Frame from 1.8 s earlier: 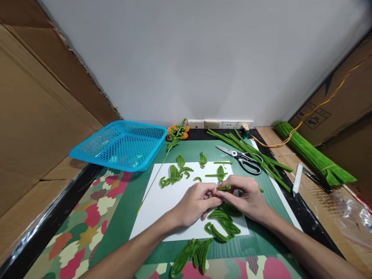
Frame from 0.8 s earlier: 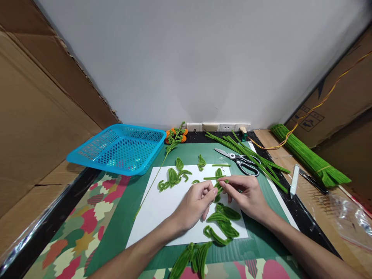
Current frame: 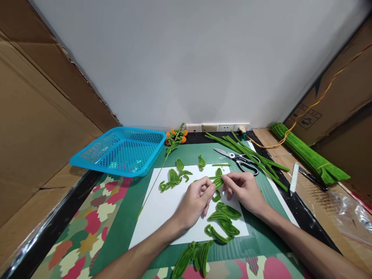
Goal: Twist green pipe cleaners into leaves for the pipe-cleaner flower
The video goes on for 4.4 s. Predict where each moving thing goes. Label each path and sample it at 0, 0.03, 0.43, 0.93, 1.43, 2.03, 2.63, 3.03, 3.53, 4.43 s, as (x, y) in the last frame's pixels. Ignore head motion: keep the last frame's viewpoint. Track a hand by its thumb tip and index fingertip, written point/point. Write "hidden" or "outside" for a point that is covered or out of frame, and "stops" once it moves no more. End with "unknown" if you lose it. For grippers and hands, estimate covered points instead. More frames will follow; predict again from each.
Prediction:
small green pipe-cleaner leaf: (217, 182) (217, 182) (218, 183) (198, 172) (209, 176) stops
short green pipe cleaner piece: (220, 165) (220, 165) (220, 165) (220, 165) (220, 161) (204, 170) (211, 178) (214, 176) (209, 173) (216, 177)
left hand: (217, 185)/(212, 196) (216, 185)/(212, 195) (217, 187)/(211, 193) (197, 173)/(192, 172) (194, 176)/(191, 174) (209, 177)/(205, 174) (202, 181)/(206, 179) (201, 183)/(209, 173) (203, 179)/(207, 176) (210, 179)/(214, 179)
right hand: (222, 177)/(223, 192) (222, 176)/(224, 192) (221, 178)/(228, 197) (226, 175)/(221, 168) (225, 176)/(222, 169) (219, 195)/(208, 175) (224, 182)/(215, 179) (223, 184)/(215, 182) (221, 189)/(210, 179) (222, 186)/(212, 174)

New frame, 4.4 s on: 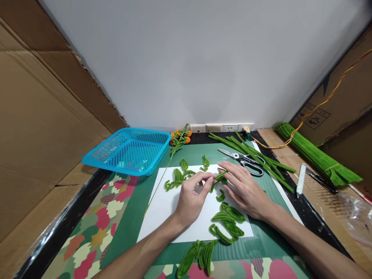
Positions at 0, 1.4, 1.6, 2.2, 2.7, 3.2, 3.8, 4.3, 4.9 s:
short green pipe cleaner piece: (220, 176) (222, 183) (221, 183) (218, 179) (217, 179) (222, 186) (219, 188) (222, 189) (222, 191)
left hand: (214, 179)/(218, 178) (226, 191)/(226, 186) (224, 189)/(225, 188) (217, 180)/(219, 192) (221, 182)/(218, 193) (224, 185)/(221, 193) (221, 181)/(216, 194) (222, 184)/(219, 192) (222, 184)/(217, 195)
right hand: (226, 186)/(216, 173) (222, 200)/(211, 176) (222, 200)/(210, 176) (227, 195)/(215, 178) (228, 197)/(215, 180) (229, 190)/(222, 188) (227, 197)/(221, 196) (229, 195)/(223, 197) (229, 195)/(227, 202)

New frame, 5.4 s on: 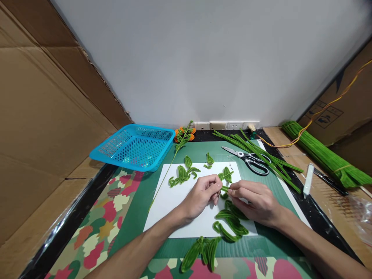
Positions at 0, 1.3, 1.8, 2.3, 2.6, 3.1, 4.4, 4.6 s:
right hand: (233, 193)/(232, 199) (230, 187)/(227, 185) (229, 189)/(229, 189) (230, 192)/(230, 191) (231, 196)/(233, 195) (232, 196)/(230, 190) stops

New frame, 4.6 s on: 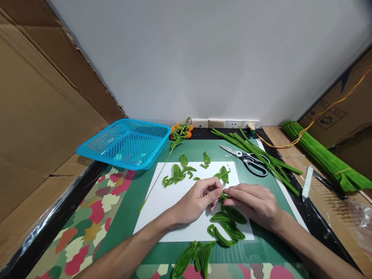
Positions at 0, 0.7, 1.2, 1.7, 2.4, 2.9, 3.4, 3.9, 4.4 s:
short green pipe cleaner piece: (224, 195) (223, 195) (224, 193) (222, 188) stops
left hand: (226, 189)/(222, 200) (226, 189)/(222, 200) (226, 188)/(221, 196) (224, 183)/(220, 191) (222, 180)/(217, 187) (221, 178)/(217, 187) (222, 180)/(217, 188) (222, 179)/(217, 188) (226, 187)/(220, 187)
right hand: (228, 202)/(227, 195) (229, 201)/(225, 200) (230, 195)/(226, 199) stops

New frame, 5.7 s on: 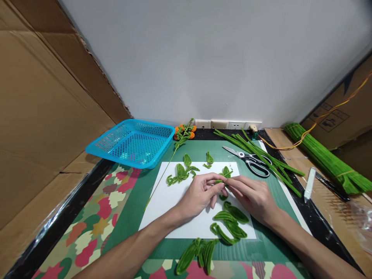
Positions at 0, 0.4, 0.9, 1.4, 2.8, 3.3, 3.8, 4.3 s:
left hand: (228, 184)/(228, 184) (229, 185)/(225, 184) (228, 185)/(227, 187) (228, 185)/(226, 191) (231, 191)/(227, 191) (229, 188)/(227, 196) (226, 184)/(224, 189) (228, 189)/(223, 189)
right hand: (234, 186)/(224, 182) (234, 190)/(227, 187) (238, 187)/(228, 189) (234, 188)/(229, 187) (232, 186)/(230, 190) (231, 190)/(227, 192) (232, 187)/(229, 191) (230, 189)/(229, 194)

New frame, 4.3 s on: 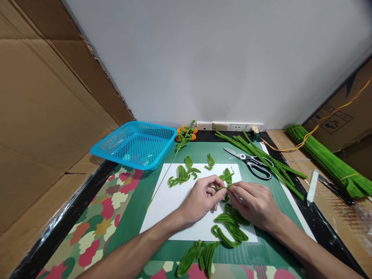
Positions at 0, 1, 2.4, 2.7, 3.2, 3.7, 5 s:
left hand: (230, 191)/(224, 191) (227, 190)/(224, 189) (226, 188)/(223, 189) (227, 188)/(224, 189) (226, 188)/(225, 189) (225, 183)/(223, 186) (231, 193)/(229, 194)
right hand: (231, 190)/(230, 196) (231, 192)/(227, 194) (231, 193)/(227, 192) (232, 192)/(228, 192) (232, 191)/(228, 192) (234, 187)/(230, 188) (235, 194)/(230, 189)

